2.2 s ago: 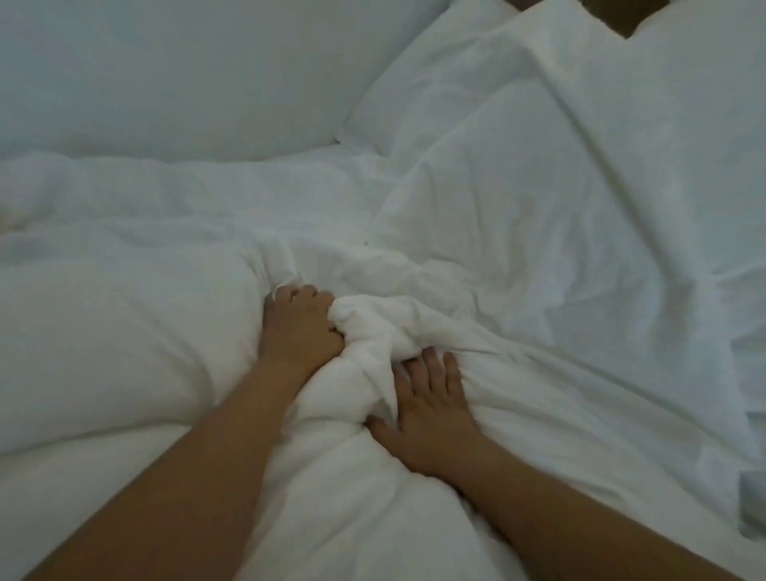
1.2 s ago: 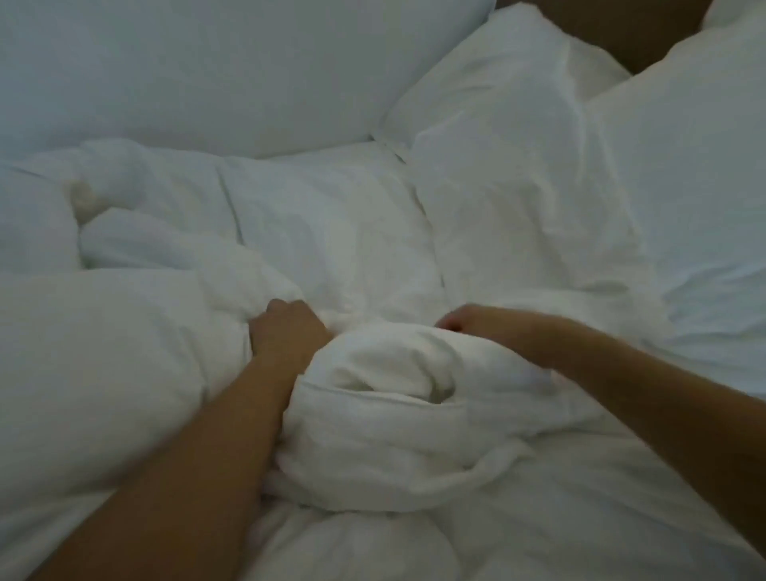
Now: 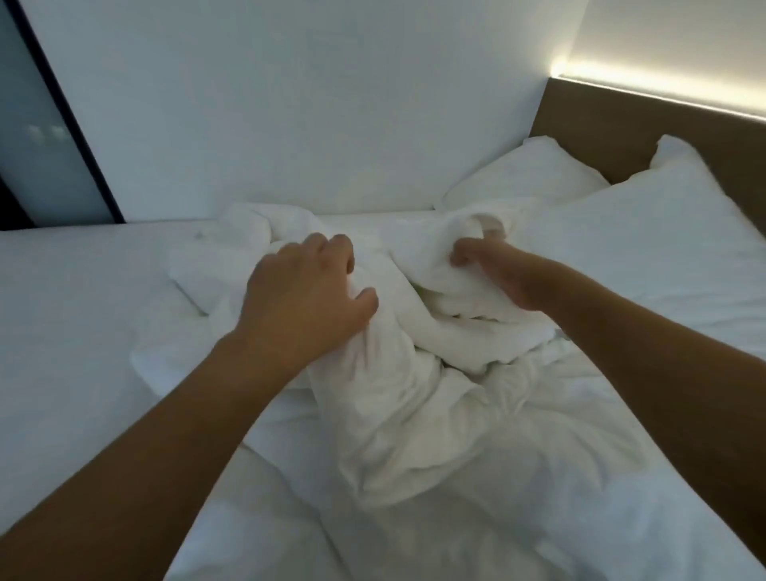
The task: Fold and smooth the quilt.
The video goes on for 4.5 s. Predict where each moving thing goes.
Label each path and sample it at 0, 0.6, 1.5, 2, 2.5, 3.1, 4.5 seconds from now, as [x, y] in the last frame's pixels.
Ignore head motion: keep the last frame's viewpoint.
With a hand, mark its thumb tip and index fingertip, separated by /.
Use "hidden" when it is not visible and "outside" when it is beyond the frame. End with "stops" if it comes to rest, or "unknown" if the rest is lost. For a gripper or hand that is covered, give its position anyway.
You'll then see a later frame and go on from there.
white quilt: [401, 383] [370, 407] [393, 457] [406, 398] [456, 423] [495, 418] [521, 435]
left hand: [378, 295]/[353, 283] [315, 306]/[307, 296] [395, 376]/[384, 318] [373, 184]/[345, 188] [457, 310]/[445, 300] [466, 411]/[459, 373] [571, 269]/[565, 272]
right hand: [447, 257]/[467, 244] [405, 339]/[395, 302] [454, 319]/[465, 338] [488, 237]/[482, 244] [584, 196]/[555, 217] [641, 217]/[614, 248] [636, 295]/[648, 315]

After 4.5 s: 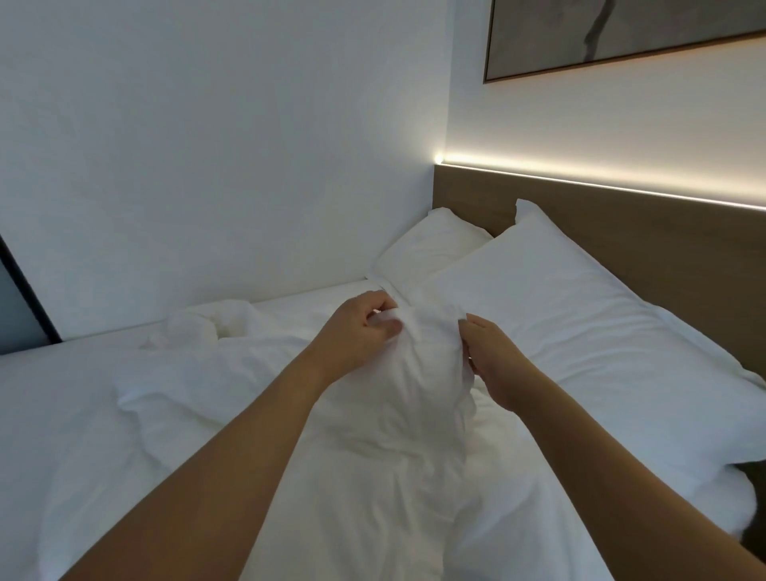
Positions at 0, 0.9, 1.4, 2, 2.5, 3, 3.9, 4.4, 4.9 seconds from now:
white quilt: [383, 455] [365, 352] [336, 199] [317, 35] [349, 62] outside [229, 252] [262, 338] [275, 228]
left hand: [400, 321]/[396, 324] [375, 234]/[348, 245] [301, 161]/[290, 164] outside [323, 15]/[340, 14] outside [322, 221]/[339, 204] [243, 340]/[242, 290] [230, 183]/[221, 193]
right hand: [449, 331]/[452, 345] [430, 121]/[440, 171] outside outside outside outside [326, 189]/[334, 216] [363, 247]/[380, 254] [334, 103]/[349, 97]

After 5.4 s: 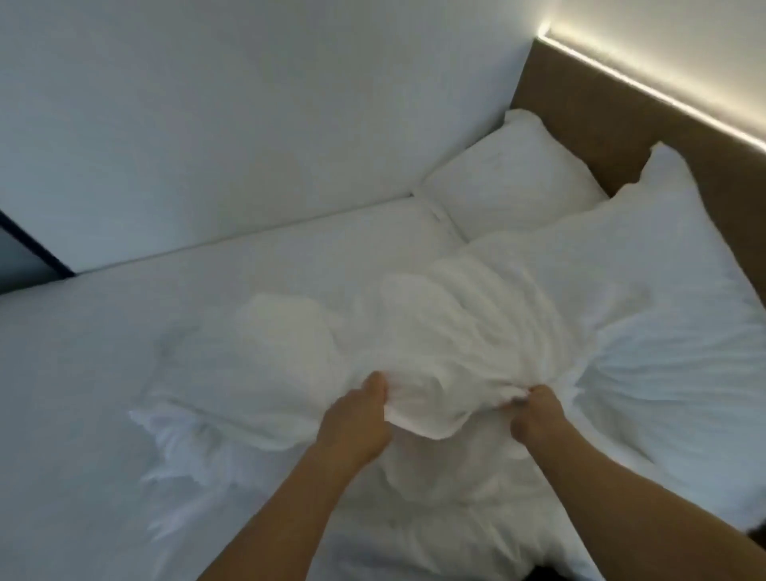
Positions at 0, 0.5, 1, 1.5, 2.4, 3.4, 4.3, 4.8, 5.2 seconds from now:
white quilt: [413, 407] [380, 510] [356, 506] [309, 554] outside outside outside outside outside
left hand: [381, 413]/[381, 395] [371, 521]/[382, 517] [206, 499]/[144, 466] [246, 519]/[244, 493] outside outside outside outside outside
right hand: [517, 380]/[508, 388] [437, 457]/[436, 442] [465, 409]/[460, 390] [335, 461]/[328, 458] [397, 518]/[395, 498] [425, 559]/[446, 513] outside/[395, 573] outside/[393, 553] outside/[402, 543]

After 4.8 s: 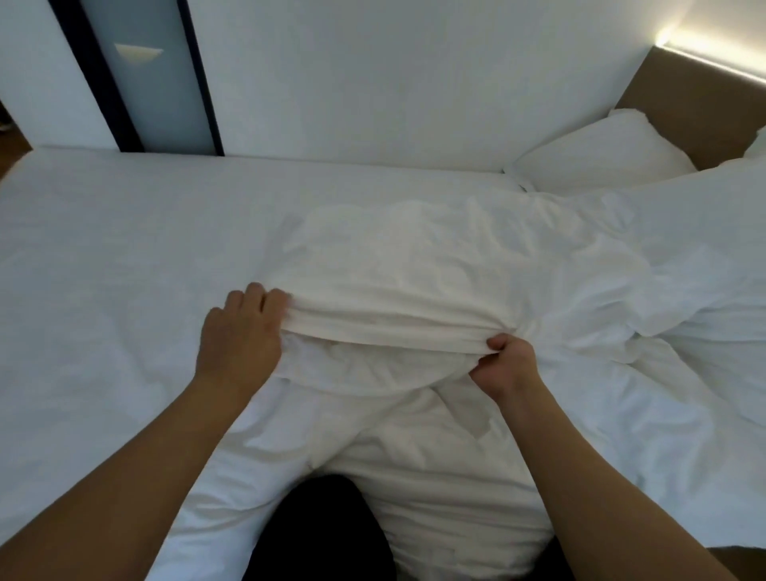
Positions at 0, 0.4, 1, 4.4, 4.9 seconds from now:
white quilt: [419, 359] [431, 359] [463, 357] [510, 358] [465, 350]
left hand: [253, 326]/[265, 308] [263, 340]/[262, 342] [438, 409]/[430, 313] [598, 460]/[621, 464] [445, 416]/[428, 383]
right hand: [485, 348]/[475, 323] [482, 350]/[480, 327] [525, 329]/[506, 327] [742, 456]/outside [475, 410]/[481, 375]

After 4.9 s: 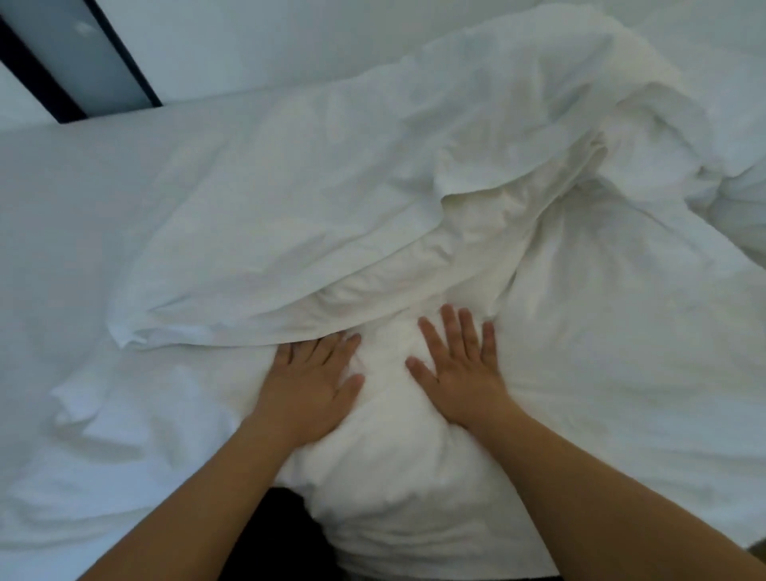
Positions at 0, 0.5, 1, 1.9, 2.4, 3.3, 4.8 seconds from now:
white quilt: [395, 287] [380, 321] [361, 347] [424, 354] [420, 278] [376, 379] [442, 333]
left hand: [357, 376]/[350, 335] [289, 365]/[254, 331] [159, 390]/[116, 351] [242, 520]/[243, 456] [267, 314]/[256, 250] outside/[155, 555] [487, 552]/[478, 468]
right hand: [412, 362]/[427, 317] [406, 350]/[424, 307] [249, 540]/[260, 434] [415, 524]/[448, 454] [332, 302]/[354, 319] [432, 528]/[409, 498] outside

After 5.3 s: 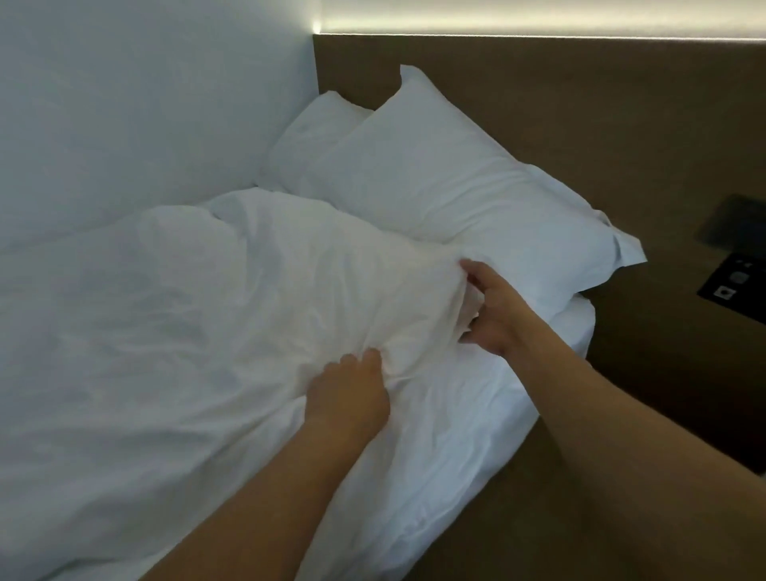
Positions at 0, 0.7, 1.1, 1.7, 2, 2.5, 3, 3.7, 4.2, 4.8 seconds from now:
white quilt: [239, 359] [240, 394] [165, 441] [126, 495] [209, 464] [376, 315] [307, 303] [274, 343] [237, 351] [269, 256]
left hand: [380, 380]/[372, 351] [385, 392]/[360, 358] outside/[146, 496] outside [199, 441]/[207, 420] [358, 224]/[361, 206] [306, 251]/[304, 252] [235, 242]/[230, 243] [120, 263]/[122, 289] [134, 99]/[135, 114]
right hand: [456, 264]/[443, 272] [555, 315]/[522, 326] [287, 433]/[322, 439] [266, 575]/outside [393, 392]/[413, 398] [456, 256]/[466, 243] [352, 224]/[374, 235] [277, 292]/[285, 303] [278, 299]/[301, 294] [345, 143]/[351, 164]

